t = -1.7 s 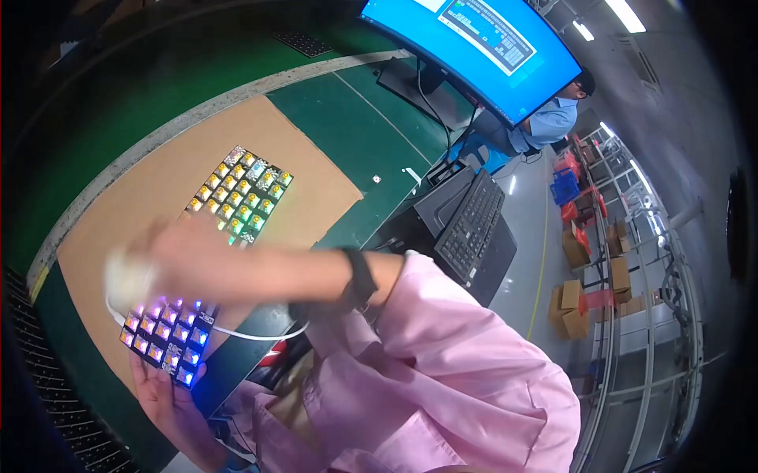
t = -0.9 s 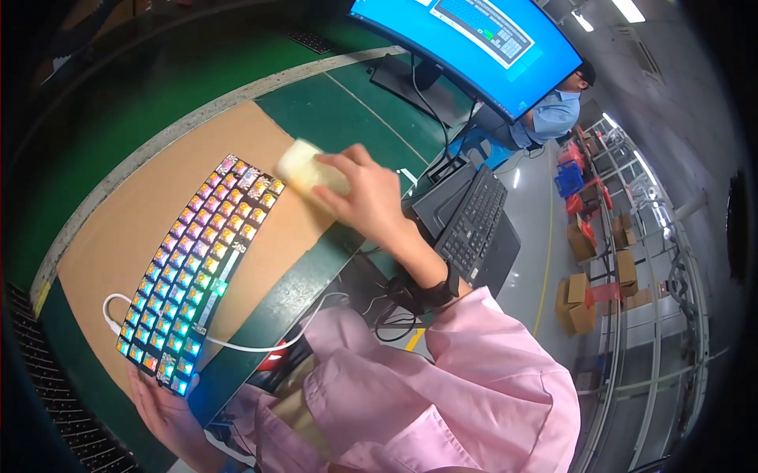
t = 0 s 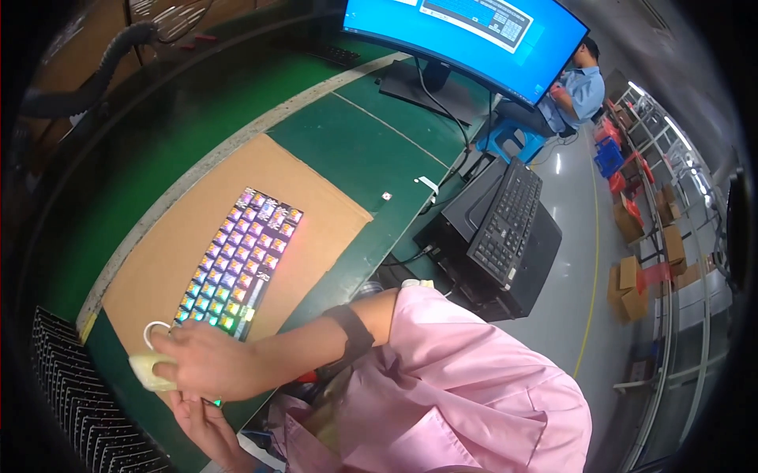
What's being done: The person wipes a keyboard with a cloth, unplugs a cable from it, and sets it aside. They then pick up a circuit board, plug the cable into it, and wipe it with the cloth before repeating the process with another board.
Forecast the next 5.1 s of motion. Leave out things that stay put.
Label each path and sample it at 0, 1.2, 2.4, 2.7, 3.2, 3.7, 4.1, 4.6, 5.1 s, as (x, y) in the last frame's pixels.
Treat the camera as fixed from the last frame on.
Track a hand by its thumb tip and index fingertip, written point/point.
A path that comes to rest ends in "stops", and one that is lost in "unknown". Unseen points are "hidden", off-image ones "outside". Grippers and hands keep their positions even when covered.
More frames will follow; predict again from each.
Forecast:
pale yellow rolled cloth: (154, 371) (357, 160) stops
keyboard switch plate: (235, 270) (229, 308) hidden hidden (227, 272) stops
black keyboard circuit board: (232, 274) (243, 298) (229, 277) (229, 262) (212, 176) (73, 197) (107, 192) (98, 230) (98, 230)
white USB cable: hidden (288, 355) (263, 386) (329, 348) (192, 339) (331, 281) (346, 276) (380, 273) (384, 280)
left hand: (188, 392)/(170, 370) (179, 388)/(163, 360) (192, 334)/(156, 313) (234, 323)/(181, 267) (199, 280)/(144, 197) (83, 208)/(70, 235) (99, 155)/(68, 187) unknown
right hand: (181, 374)/(173, 363) (307, 243)/(294, 198) (252, 360)/(259, 335) (228, 377)/(241, 368) (191, 341)/(207, 357) (265, 199)/(267, 211) (295, 196)/(299, 206) (333, 186)/(323, 195) (334, 180)/(325, 189)

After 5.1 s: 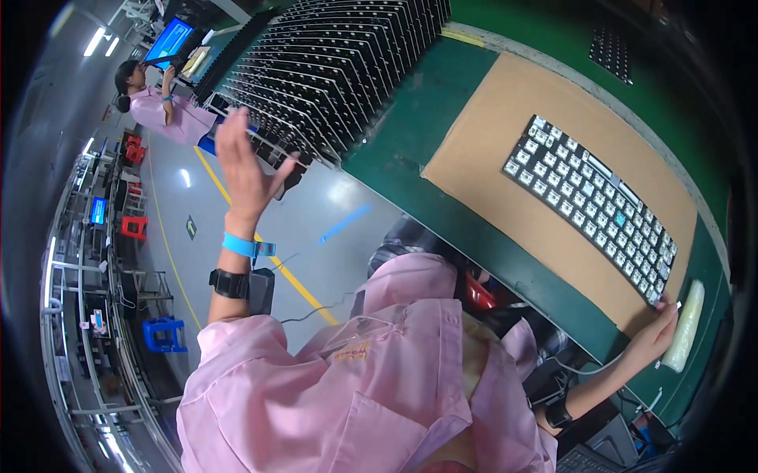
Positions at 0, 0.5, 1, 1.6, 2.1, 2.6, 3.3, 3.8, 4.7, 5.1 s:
black keyboard circuit board: hidden (561, 118) (623, 219) (599, 245) (603, 248) (598, 245) (580, 237) (555, 247) stops
white USB cable: (583, 371) (591, 367) (596, 367) (588, 370) (665, 347) (667, 334) (609, 316) (517, 287) stops
left hand: (291, 154)/(242, 112) (622, 224)/(705, 166) (604, 256)/(663, 179) (539, 248)/(589, 183) (532, 256)/(587, 183) (536, 248)/(585, 181) (488, 237)/(555, 165) (490, 279)/(547, 196) stops
right hand: (673, 306)/(662, 295) (672, 306)/(662, 293) (672, 309)/(664, 292) (663, 333)/(653, 320) (660, 344)/(649, 334) (666, 329)/(658, 315) (610, 322)/(586, 311) (510, 295)/(494, 313) (511, 293)/(493, 312) (518, 289)/(492, 309)

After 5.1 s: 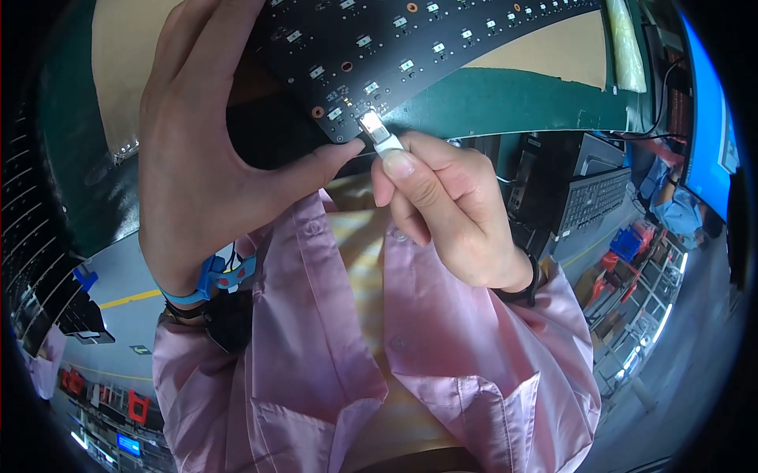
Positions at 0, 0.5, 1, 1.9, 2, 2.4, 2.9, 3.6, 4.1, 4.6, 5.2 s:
pale yellow rolled cloth: (625, 43) (625, 43) (625, 43) (625, 43) (625, 43) (625, 43) (625, 43) (606, 34) (247, 202) (447, 217) (166, 34)
black keyboard circuit board: (397, 39) (395, 41) (398, 42) outside outside hidden outside outside outside outside outside
white USB cable: (385, 142) (385, 141) (384, 140) (412, 178) (412, 178) hidden (405, 126) (398, 127) stops
left hand: (343, 169)/outside (347, 171)/outside (349, 176)/outside (278, 108)/(255, 73) (288, 94)/(266, 60) unknown
right hand: (393, 150)/(381, 202) (396, 146)/(380, 200) (391, 142)/(377, 202) outside outside unknown

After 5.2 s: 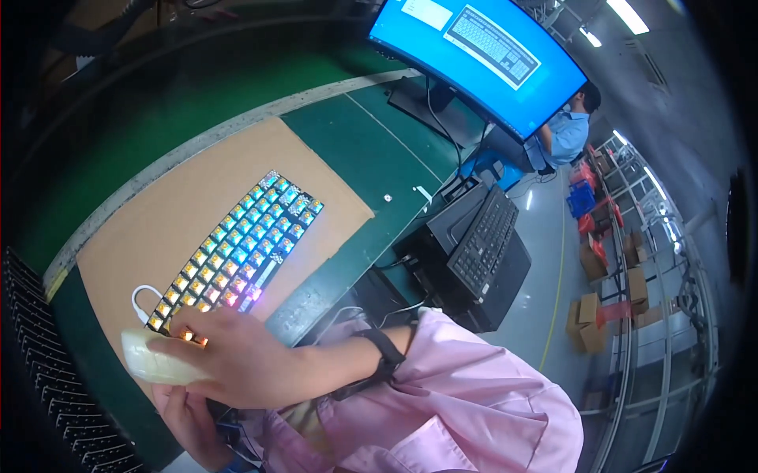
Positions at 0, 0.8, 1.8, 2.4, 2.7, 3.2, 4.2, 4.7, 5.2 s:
pale yellow rolled cloth: (166, 358) (149, 327) (263, 220) (354, 148) (355, 159) stops
keyboard switch plate: (237, 254) (243, 253) (219, 275) (230, 280) (231, 277) (222, 288) hidden hidden hidden
black keyboard circuit board: (237, 259) (240, 258) (219, 279) (230, 285) (231, 283) (224, 292) (228, 245) (222, 250) (230, 243)
white USB cable: (142, 291) (142, 291) (142, 291) (142, 291) (142, 291) (266, 360) (259, 388) (250, 380) (250, 380)
left hand: (181, 374)/(163, 342) (180, 377)/(156, 343) (181, 374)/(157, 338) (182, 376)/(156, 339) (182, 371)/(153, 334) (207, 389)/(124, 349) (173, 324)/(150, 348) (148, 305)/(137, 328) (219, 296)/(184, 226)
right hand: (199, 378)/(161, 328) (181, 344)/(174, 320) (283, 252)/(276, 215) (364, 146)/(373, 133) (328, 172)/(321, 146) (324, 178)/(305, 165) (323, 136)/(321, 129) (281, 168)/(286, 143) (250, 348)/(248, 324)

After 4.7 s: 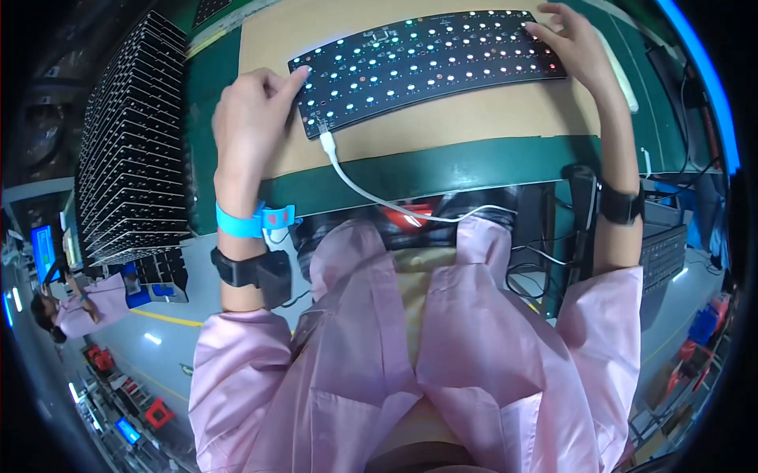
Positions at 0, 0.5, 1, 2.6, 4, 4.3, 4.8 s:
black keyboard circuit board: (426, 61) (442, 53) (494, 36) outside hidden hidden hidden
black keyboard circuit board: hidden hidden hidden hidden (50, 235) (353, 18) (439, 55)
white USB cable: (373, 199) (373, 199) (376, 129) (543, 111) (529, 98) (555, 161) (575, 186)
left hand: (306, 76)/(280, 94) (398, 98)/(395, 10) (448, 76)/outside outside unknown
right hand: (527, 27)/(539, 10) (395, 167)/(412, 142) (361, 137)/(356, 156) (531, 115)/(527, 115) (525, 104)/(508, 111) (579, 99)/(554, 101) (577, 72)/(567, 67)

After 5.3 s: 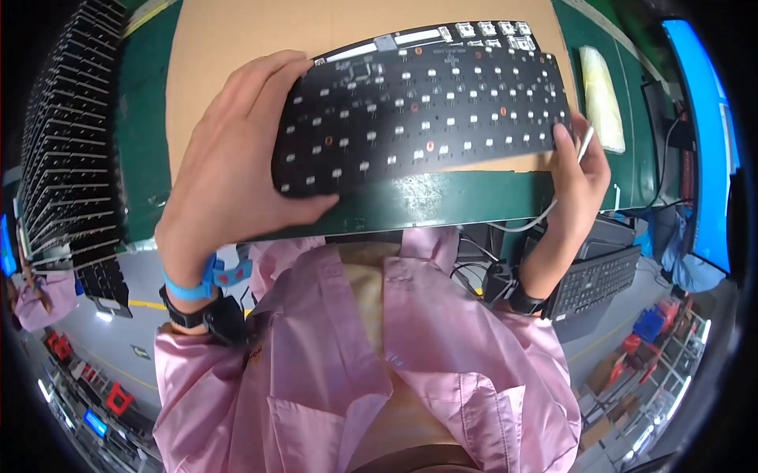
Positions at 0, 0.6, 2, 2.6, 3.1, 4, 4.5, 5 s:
black keyboard circuit board: (409, 116) (402, 101) (386, 118) (392, 140) (386, 119) (367, 115) (365, 117) (373, 120)
white USB cable: (539, 220) (540, 217) (528, 228) (524, 246) (523, 229) (521, 227) (521, 228) (477, 239)
left hand: (302, 184)/(311, 60) (298, 184)/(293, 55) (275, 190)/(290, 56) (275, 201)/(293, 67) (283, 193)/(287, 57) (253, 207)/(234, 57) (245, 200)/(238, 69) (311, 204)/(278, 76)
right hand: (554, 125)/(564, 109) (539, 90)/(551, 74) (551, 143)/(564, 123) (559, 161)/(570, 142) (547, 143)/(559, 126) (549, 138)/(559, 123) (552, 141)/(562, 126) (545, 184)/(517, 155)

